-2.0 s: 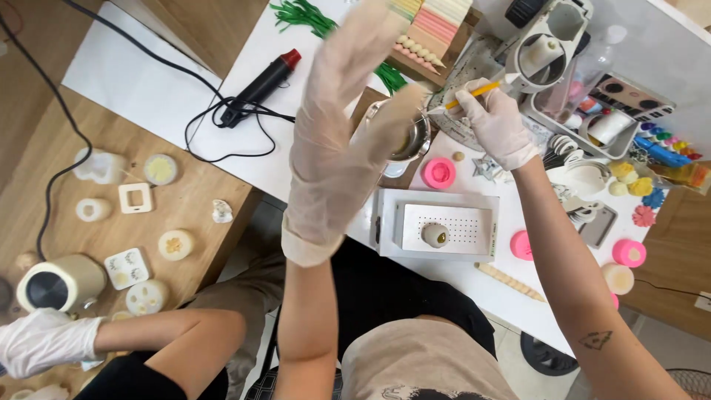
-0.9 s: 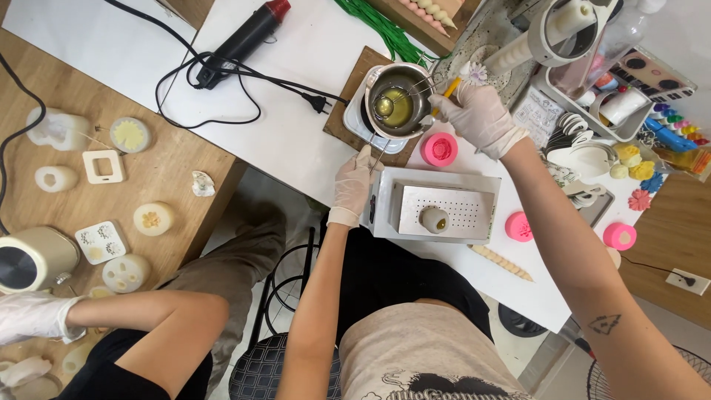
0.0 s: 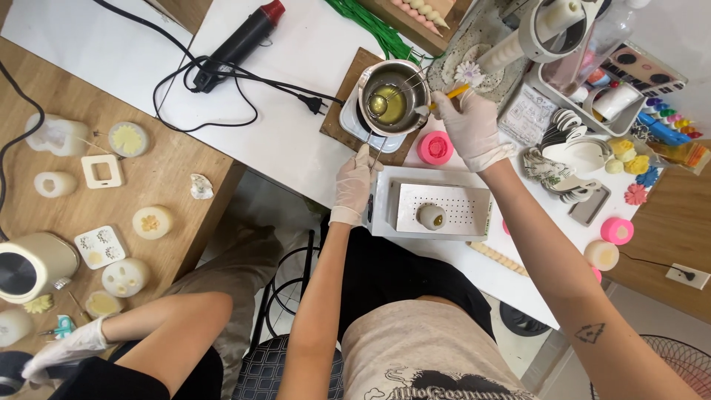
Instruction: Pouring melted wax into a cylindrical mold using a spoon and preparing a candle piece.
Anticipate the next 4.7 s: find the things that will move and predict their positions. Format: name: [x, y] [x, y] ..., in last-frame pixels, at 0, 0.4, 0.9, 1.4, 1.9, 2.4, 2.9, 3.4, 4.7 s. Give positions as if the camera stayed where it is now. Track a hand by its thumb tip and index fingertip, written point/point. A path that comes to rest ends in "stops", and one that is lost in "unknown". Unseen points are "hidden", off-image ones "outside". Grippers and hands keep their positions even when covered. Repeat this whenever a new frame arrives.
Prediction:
yellow craft knife: [453, 94] [431, 128] [453, 157] [449, 99] [435, 131] [565, 151] [558, 238] [560, 251] [708, 379]
small grey cylindrical mold: [431, 217] [431, 217] [431, 217] [431, 217] [431, 217] [431, 217] [447, 213] [451, 214] [567, 250]
perforated metal plate on grey base: [434, 206] [434, 206] [434, 206] [434, 206] [434, 206] [434, 206] [455, 200] [476, 207] [502, 212]
left hand: [364, 148]/[376, 169] [366, 151]/[379, 172] [365, 152]/[377, 170] [365, 152]/[376, 169] [366, 153]/[375, 170] [368, 146]/[361, 150] [432, 237]/[455, 190] [447, 237]/[470, 200] [570, 267]/[592, 242]
right hand: [433, 99]/[436, 104] [417, 128]/[416, 117] [438, 151]/[433, 138] [435, 98]/[434, 100] [422, 127]/[426, 118] [513, 145]/[506, 132] [488, 236]/[496, 225] [492, 240]/[496, 231] [623, 339]/[624, 333]

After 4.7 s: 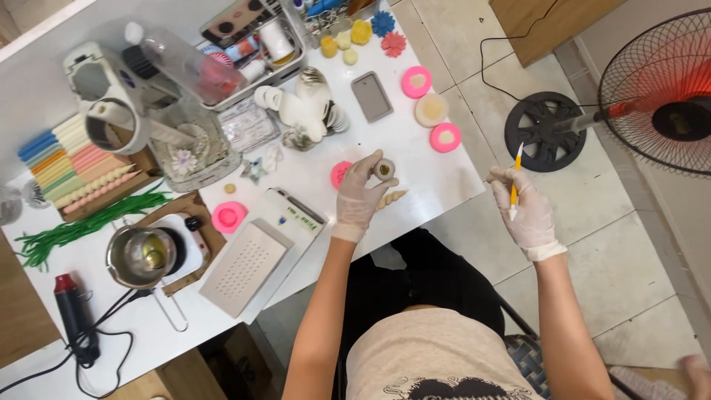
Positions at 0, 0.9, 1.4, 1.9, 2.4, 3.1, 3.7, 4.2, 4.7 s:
yellow craft knife: [515, 181] [520, 156] [469, 147] [320, 188] [300, 222] [300, 222] [197, 298] [135, 343] [113, 346]
small grey cylindrical mold: [384, 169] [411, 141] [433, 145] stops
perforated metal plate on grey base: [256, 260] [256, 260] [256, 260] [256, 260] [255, 276] [263, 269] [262, 259] stops
cream twisted taper candle: [390, 199] [390, 199] [390, 199] [390, 199] [390, 199] [390, 199] [390, 199] [390, 199] [354, 225]
left hand: [393, 183]/[377, 151] [420, 152]/[408, 125] [412, 187]/[394, 159] [326, 293]/[302, 275] [226, 341]/[204, 317] [191, 352]/[183, 337] [159, 379]/[178, 359] [153, 342]/[150, 346] [197, 347]/[191, 351]
right hand: [493, 184]/[495, 171] [500, 171]/[497, 157] [458, 154]/[452, 142] [349, 185]/[336, 178] [344, 191]/[334, 167] [322, 175]/[336, 169] [183, 319]/[188, 304] [345, 201]/[340, 152] [362, 233]/[347, 216]

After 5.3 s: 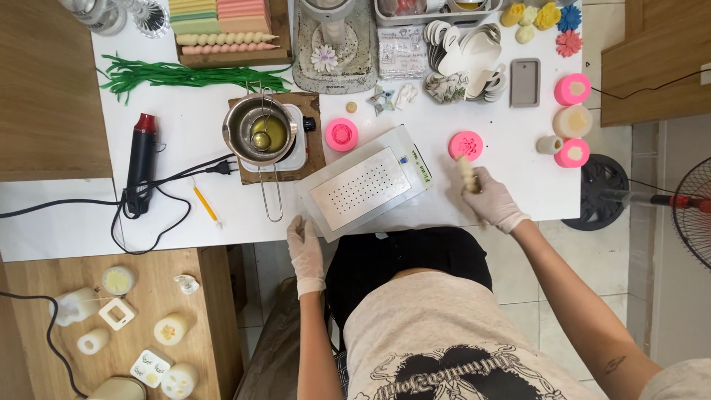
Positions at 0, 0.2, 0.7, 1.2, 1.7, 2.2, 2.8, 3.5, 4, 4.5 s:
perforated metal plate on grey base: [363, 184] [363, 186] [361, 190] [360, 191] [361, 187] [392, 194] [405, 189] [413, 197] stops
cream twisted taper candle: [470, 180] [476, 174] [489, 153] [460, 150] [437, 148] [474, 168] [472, 119] [351, 120] [242, 66] [264, 52]
pink round silicone mold: [465, 146] [465, 146] [460, 152] [494, 141] stops
left hand: [308, 222]/[298, 216] [302, 201]/[302, 201] [302, 190]/[305, 196] [303, 192]/[306, 194] [301, 188]/[307, 188] [335, 175]/[328, 177] [341, 171]/[335, 166] [367, 149]/[374, 127] [265, 73]/[257, 61] [276, 45]/[267, 53]
right hand: [464, 194]/[468, 181] [466, 160]/[462, 158] [458, 167]/[460, 133] [453, 152]/[454, 134] [404, 148]/[409, 145] [444, 179]/[433, 148] [472, 106]/[456, 98] [364, 97]/[346, 80] [426, 95]/[406, 97] [457, 104]/[442, 107]

